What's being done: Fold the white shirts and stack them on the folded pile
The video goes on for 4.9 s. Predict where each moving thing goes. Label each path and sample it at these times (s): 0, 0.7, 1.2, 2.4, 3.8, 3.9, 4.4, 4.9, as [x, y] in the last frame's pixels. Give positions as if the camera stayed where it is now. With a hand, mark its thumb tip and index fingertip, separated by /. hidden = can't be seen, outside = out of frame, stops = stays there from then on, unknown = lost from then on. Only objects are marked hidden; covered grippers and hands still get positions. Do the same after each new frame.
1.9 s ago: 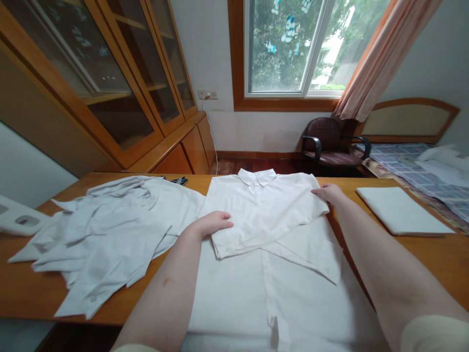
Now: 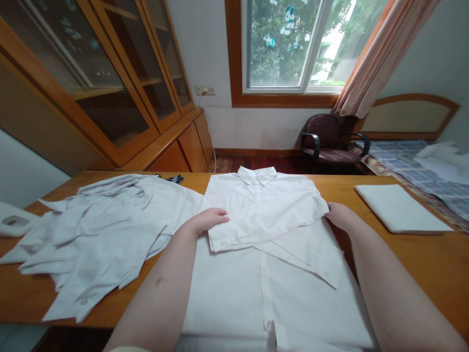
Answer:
left hand: [230, 221]/[231, 221] [223, 226]/[221, 226] [222, 226]/[222, 225] [215, 228]/[214, 227] unknown

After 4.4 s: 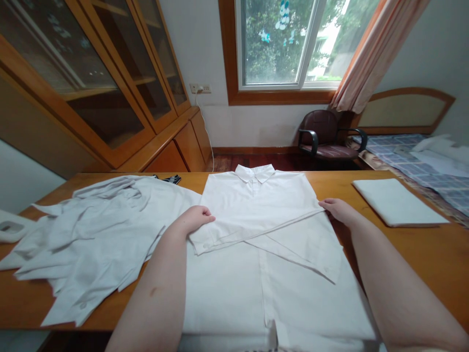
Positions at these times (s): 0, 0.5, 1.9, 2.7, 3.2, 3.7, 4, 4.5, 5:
right hand: [317, 204]/[320, 210] [316, 206]/[321, 210] [315, 198]/[317, 200] [322, 195]/[321, 198] [296, 206]/[296, 195] [295, 200]/[298, 190] [290, 187]/[293, 180] [289, 181]/[296, 173] [281, 183]/[286, 177]

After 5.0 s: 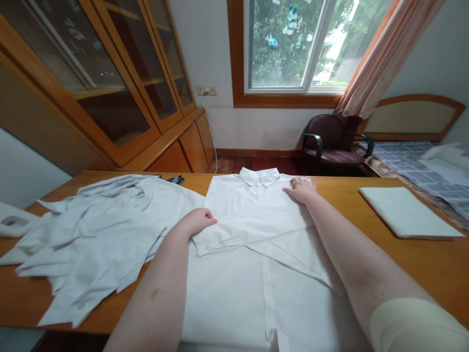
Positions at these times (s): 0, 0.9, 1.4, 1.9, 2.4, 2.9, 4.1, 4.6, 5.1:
left hand: [215, 222]/[210, 223] [213, 227]/[212, 227] [212, 232]/[210, 231] [213, 231]/[210, 230] [214, 234]/[210, 233] [216, 236]/[212, 236] [216, 227]/[214, 227] [214, 234]/[213, 233] [211, 237]/[212, 234]
right hand: [285, 187]/[290, 181] [311, 188]/[314, 183] [310, 190]/[308, 186] [310, 197]/[315, 198] [311, 190]/[314, 195] [310, 192]/[314, 194] [232, 268]/[228, 251] [234, 264]/[234, 260] [233, 275]/[225, 249]

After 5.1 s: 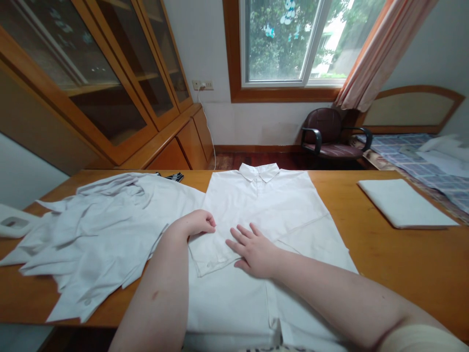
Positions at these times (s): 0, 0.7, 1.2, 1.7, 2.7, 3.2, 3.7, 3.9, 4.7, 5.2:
white collared button-up shirt: [265, 243] [265, 243] [265, 242] [264, 243] [266, 262] stops
left hand: [212, 233]/[214, 230] [210, 234]/[214, 231] [217, 219]/[212, 224] [235, 215]/[234, 199] [247, 194]/[239, 187] [248, 191]/[240, 184] [249, 190]/[240, 179] [249, 189]/[242, 179] [253, 190]/[247, 177] [250, 183]/[243, 173]
right hand: [235, 269]/[227, 244] [290, 186]/[298, 177] [279, 184]/[284, 172] [282, 192]/[283, 182] [276, 194]/[279, 184] [279, 189]/[288, 180] [277, 189]/[283, 176] [276, 190]/[281, 178] [278, 188]/[284, 177] [280, 187]/[284, 176]

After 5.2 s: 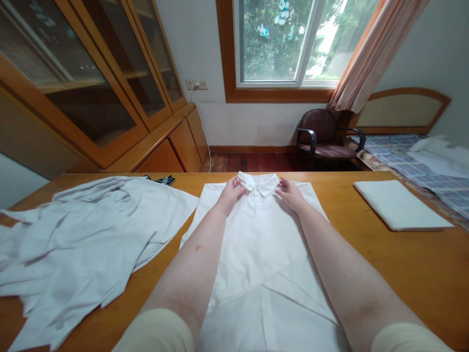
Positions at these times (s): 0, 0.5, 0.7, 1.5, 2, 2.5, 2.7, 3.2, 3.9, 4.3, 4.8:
left hand: [244, 187]/[237, 176] [239, 186]/[234, 177] [240, 185]/[239, 180] [237, 184]/[239, 188] [245, 197]/[238, 203] [244, 193]/[241, 201] [247, 201]/[242, 206] [247, 199]/[243, 204] [247, 200]/[242, 201] [247, 188]/[246, 190] [250, 193]/[248, 195]
right hand: [276, 190]/[280, 178] [275, 190]/[279, 177] [275, 189]/[278, 177] [278, 184]/[279, 180] [281, 182]/[278, 178] [274, 191]/[274, 195] [273, 193]/[274, 198] [271, 193]/[274, 198] [265, 207]/[265, 201] [267, 197]/[269, 197] [269, 194]/[272, 194]

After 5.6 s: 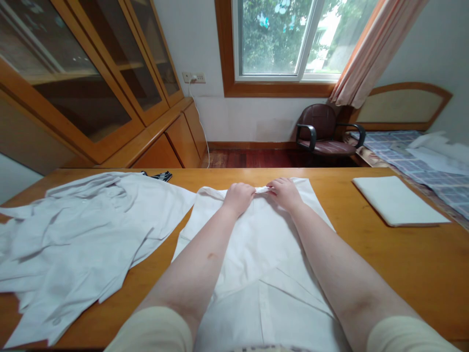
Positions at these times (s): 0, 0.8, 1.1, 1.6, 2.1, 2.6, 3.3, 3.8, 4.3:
left hand: [256, 194]/[254, 195] [250, 197]/[252, 199] [251, 196]/[252, 197] [232, 177]/[235, 174] [232, 185]/[231, 184] [236, 185]/[237, 182] [249, 196]/[255, 182] [237, 180]/[239, 177] [246, 196]/[247, 180]
right hand: [267, 191]/[267, 188] [284, 180]/[282, 187] [279, 185]/[279, 191] [277, 182]/[278, 183] [284, 177]/[283, 181] [281, 177]/[280, 177] [249, 195]/[246, 197] [250, 198]/[251, 176] [267, 185]/[266, 178]

